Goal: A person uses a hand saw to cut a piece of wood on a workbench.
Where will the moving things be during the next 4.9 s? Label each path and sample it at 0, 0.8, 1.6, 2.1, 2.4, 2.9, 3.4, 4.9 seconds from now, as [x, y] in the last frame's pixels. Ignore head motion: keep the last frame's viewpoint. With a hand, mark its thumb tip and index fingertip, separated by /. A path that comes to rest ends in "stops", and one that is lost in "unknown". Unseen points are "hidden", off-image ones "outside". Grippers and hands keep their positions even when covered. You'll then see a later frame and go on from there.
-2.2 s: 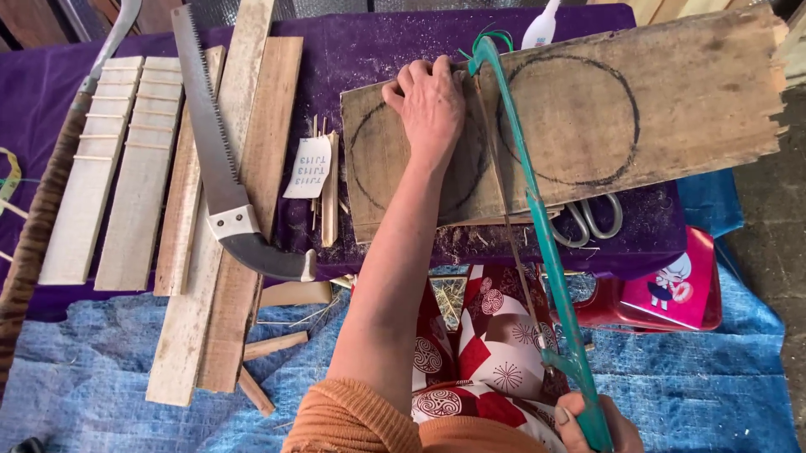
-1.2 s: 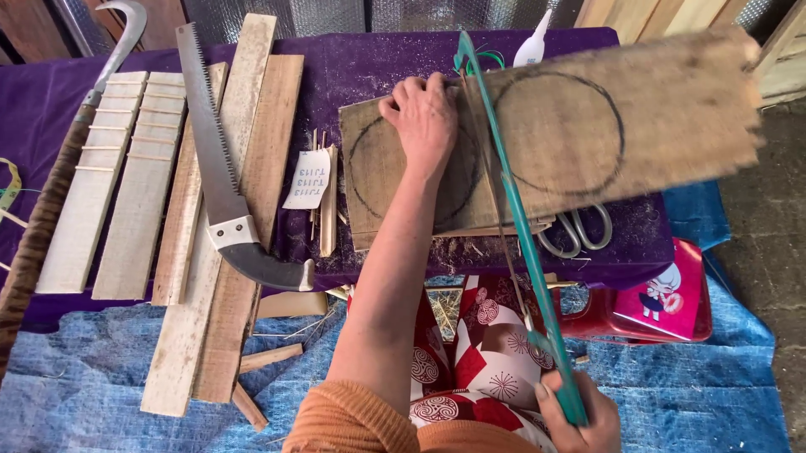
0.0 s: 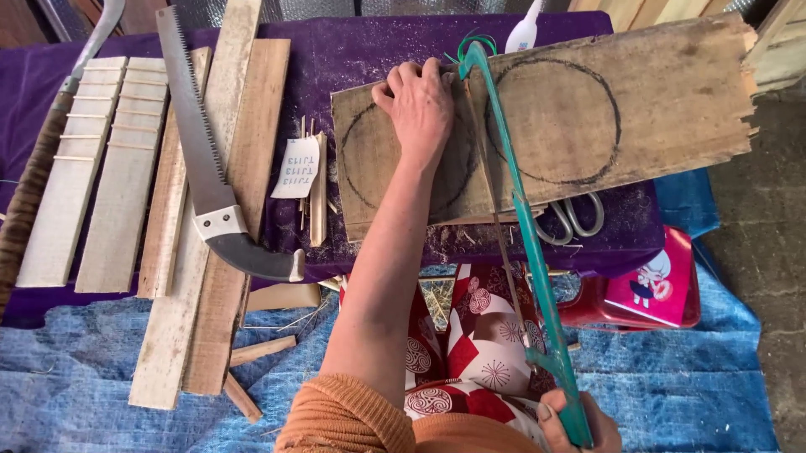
green hacksaw: [529, 233] [499, 149] [508, 164] [505, 153] [525, 204] [501, 144] [511, 192] [499, 137]
right hand: [541, 403]/[545, 416] [503, 294]/[509, 299] [517, 323]/[519, 327] [509, 308]/[511, 307] [536, 379]/[535, 381] [513, 285]/[516, 289] [527, 362]/[530, 370] [512, 283]/[518, 288]

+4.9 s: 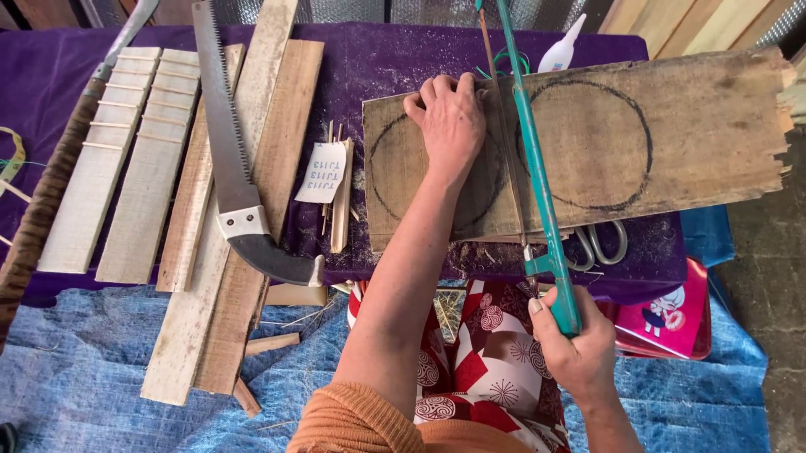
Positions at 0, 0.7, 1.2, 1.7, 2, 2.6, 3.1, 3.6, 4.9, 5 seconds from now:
green hacksaw: [534, 157] [554, 231] [534, 157] [547, 226] [534, 157] [555, 236] [534, 158] [551, 249] [542, 201] [535, 178]
right hand: [537, 306]/[542, 311] [558, 400]/[557, 409] [535, 308]/[540, 315] [552, 395]/[550, 402] [533, 305]/[538, 312] [561, 410]/[561, 420] [533, 303]/[539, 312] [554, 423]/[556, 425] [541, 374]/[545, 379] [531, 332]/[537, 340]

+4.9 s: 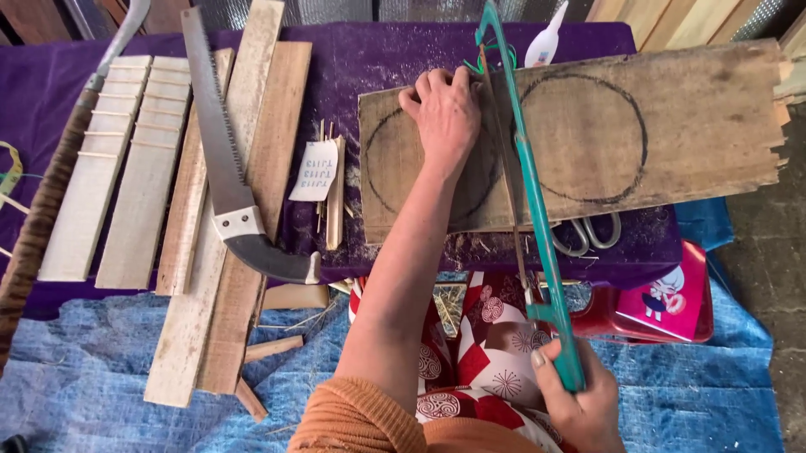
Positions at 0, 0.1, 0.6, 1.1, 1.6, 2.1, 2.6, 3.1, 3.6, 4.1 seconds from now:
green hacksaw: [533, 189] [524, 166] [534, 207] [518, 152] [517, 144] [514, 154] [514, 152] [536, 206] [530, 182] [535, 156]
wooden plank with two drawn circles: [573, 140] [571, 139] [577, 140] [571, 135] [573, 134] [573, 135] [577, 143] [585, 149] [585, 144] [590, 145]
left hand: [455, 90]/[463, 86] [458, 89]/[461, 84] [454, 92]/[460, 83] [454, 88]/[461, 77] [497, 235]/[471, 134] [488, 239]/[478, 158] [492, 243]/[479, 159] [502, 247]/[489, 164] [496, 240]/[489, 161] [497, 242]/[493, 164]
right hand: [539, 360]/[543, 365] [527, 319]/[533, 326] [537, 383]/[541, 384] [522, 298]/[533, 312] [522, 299]/[535, 307] [521, 299]/[531, 308] [510, 304]/[521, 319] [534, 373]/[537, 379] [534, 352]/[539, 358] [534, 312]/[542, 323]

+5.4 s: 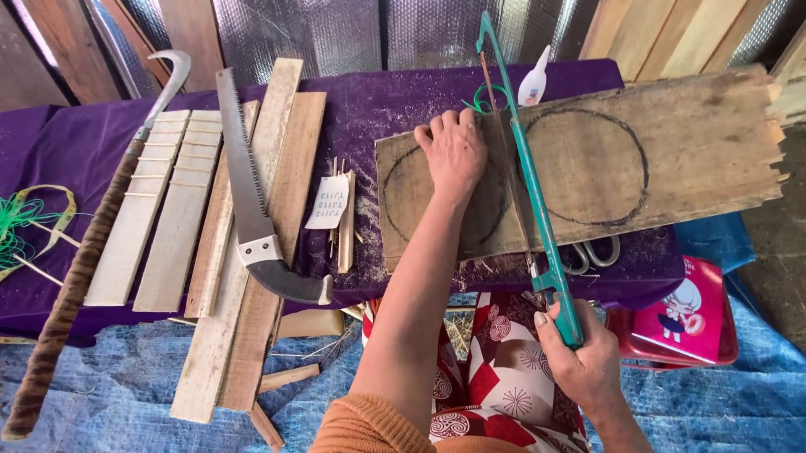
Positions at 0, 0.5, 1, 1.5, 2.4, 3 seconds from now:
green hacksaw: [529, 174] [536, 175] [539, 175] [544, 173] [535, 176] [552, 227]
right hand: [540, 321]/[548, 326] [549, 316]/[556, 323] [550, 317]/[555, 321] [552, 318]/[555, 320] [543, 319]/[550, 326] [565, 394]/[563, 393]

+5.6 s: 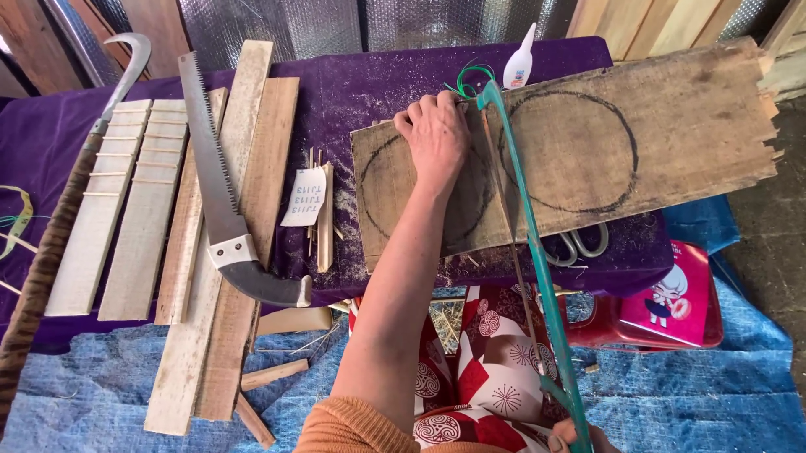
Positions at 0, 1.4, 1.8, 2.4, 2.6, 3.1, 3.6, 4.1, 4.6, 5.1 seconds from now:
green hacksaw: [538, 262] hidden [538, 255] [505, 163] [523, 212] [507, 165] [525, 228] [502, 160] [524, 224] [508, 162]

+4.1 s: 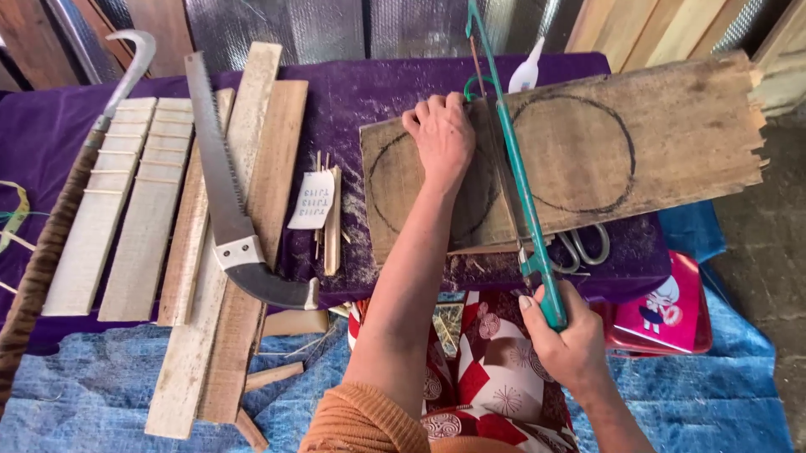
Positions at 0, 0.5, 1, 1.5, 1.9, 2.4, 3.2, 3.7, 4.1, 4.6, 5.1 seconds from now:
green hacksaw: [515, 161] [533, 225] [520, 163] [528, 178] [526, 175] [519, 167] [526, 186] [546, 229] [526, 164] [545, 242] [524, 164]
right hand: [524, 304]/[536, 318] [549, 383]/[559, 399] [529, 308]/[538, 317] [538, 330]/[544, 340] [537, 326]/[542, 336] [531, 316]/[539, 328] [539, 340]/[547, 353] [554, 392]/[556, 396] [534, 312]/[538, 317] [555, 400]/[559, 414] [533, 309]/[541, 313]

